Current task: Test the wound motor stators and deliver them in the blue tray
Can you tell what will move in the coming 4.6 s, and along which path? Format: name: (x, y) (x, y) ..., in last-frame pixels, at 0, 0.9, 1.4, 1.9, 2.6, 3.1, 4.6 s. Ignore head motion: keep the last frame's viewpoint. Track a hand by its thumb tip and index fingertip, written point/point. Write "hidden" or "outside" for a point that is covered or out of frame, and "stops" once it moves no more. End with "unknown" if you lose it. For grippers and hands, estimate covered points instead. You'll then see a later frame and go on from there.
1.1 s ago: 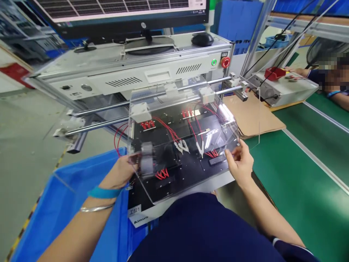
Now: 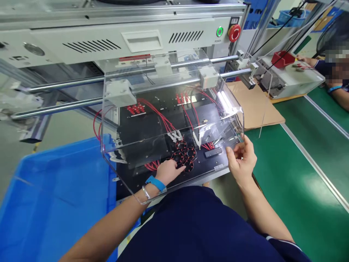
clear acrylic sliding cover: (170, 124) (220, 120) (201, 114) stops
wound motor stator: hidden (147, 155) (142, 137) stops
white test clip with red lead: (116, 156) (116, 156) (116, 156) (116, 156) (116, 156) (117, 140) hidden
white test clip with red lead: (172, 136) (172, 136) hidden hidden (137, 140) hidden (153, 137)
white test clip with red lead: (178, 135) (178, 135) hidden hidden (127, 141) hidden (137, 141)
left hand: (184, 166)/(175, 173) (140, 159)/(138, 166) (137, 139)/(133, 145) (119, 157)/(122, 159) (100, 135)/(116, 140) (84, 141)/(91, 136) (136, 138)/(129, 134)
right hand: (227, 148)/(240, 134) (259, 136)/(274, 124) (78, 146)/(80, 125) (153, 115)/(169, 123) (119, 127)/(125, 131) unknown

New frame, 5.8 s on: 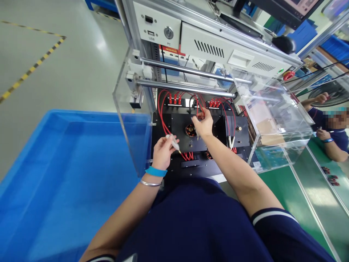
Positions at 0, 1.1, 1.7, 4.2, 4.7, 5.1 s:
clear acrylic sliding cover: (273, 122) (273, 122) (273, 122) (183, 132) (202, 134) (202, 134)
wound motor stator: hidden hidden hidden (237, 159) (223, 150) (251, 152)
white test clip with red lead: (174, 143) (181, 137) stops
left hand: (172, 137)/(170, 139) (182, 129)/(176, 134) (181, 130)/(176, 134) unknown
right hand: (194, 117)/(200, 108) (194, 117)/(200, 110) (194, 117)/(200, 110) (254, 154)/(240, 154) (228, 159)/(225, 158) (255, 158)/(251, 155)

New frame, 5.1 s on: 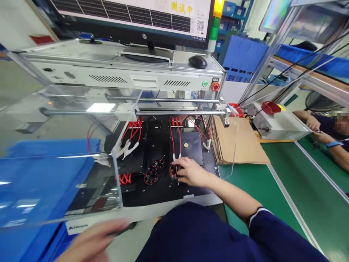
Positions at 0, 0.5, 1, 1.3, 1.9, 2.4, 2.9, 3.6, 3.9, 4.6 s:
wound motor stator: (176, 172) (187, 145) stops
white test clip with red lead: (174, 157) (174, 156) (174, 156) (170, 156) (165, 154) (173, 149) (179, 154) (173, 153) (176, 153) (177, 153)
white test clip with red lead: (207, 145) (207, 142) (206, 139) (205, 142) (192, 141) (199, 144) (190, 146) (189, 149) (190, 147) (190, 146)
right hand: (178, 180)/(176, 176) (190, 148)/(186, 148) (203, 143)/(206, 136) (203, 145)/(206, 141) (187, 145)/(191, 141) (189, 134)/(197, 138) (183, 134)/(188, 138) (181, 136)/(190, 140) stops

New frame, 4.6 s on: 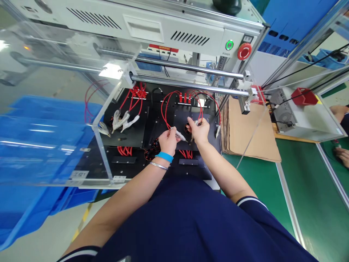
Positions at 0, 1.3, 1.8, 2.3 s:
white test clip with red lead: (218, 131) (217, 128) (212, 141) (203, 134)
left hand: (175, 127)/(177, 132) (174, 143)/(169, 140) (193, 158)/(191, 155) (189, 163)/(186, 161)
right hand: (189, 117)/(197, 123) (211, 127)/(215, 131) (211, 127)/(210, 129) (208, 116)/(212, 124)

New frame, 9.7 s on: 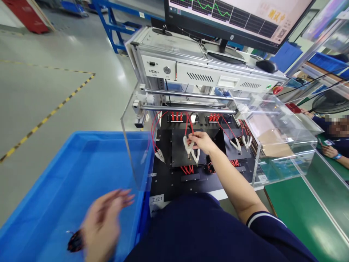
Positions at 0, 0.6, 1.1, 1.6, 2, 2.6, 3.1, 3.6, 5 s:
wound motor stator: (210, 168) (210, 168) (210, 168) (212, 167) (207, 170) (191, 146) (191, 144) (191, 144) (193, 145)
white test clip with red lead: (188, 146) (187, 151) (195, 142) (202, 135) (205, 136) (200, 138) stops
white test clip with red lead: (196, 154) (195, 152) (205, 141) (209, 136) (211, 138) (207, 141) (205, 143) (205, 142) (203, 145)
left hand: (123, 197)/(122, 191) (192, 156)/(186, 147) (194, 135)/(190, 136) (213, 182)/(213, 171) (211, 175)/(206, 170) (193, 151)/(195, 143) (194, 148)/(195, 149) (194, 148)/(195, 150) (199, 148)/(198, 148)
right hand: (189, 138)/(188, 138) (195, 157)/(199, 143) (192, 129)/(198, 132) (198, 126)/(203, 127) (201, 127)/(205, 129) (198, 127)/(201, 133) (196, 128)/(200, 133) (199, 128)/(202, 133) (204, 128)/(207, 134)

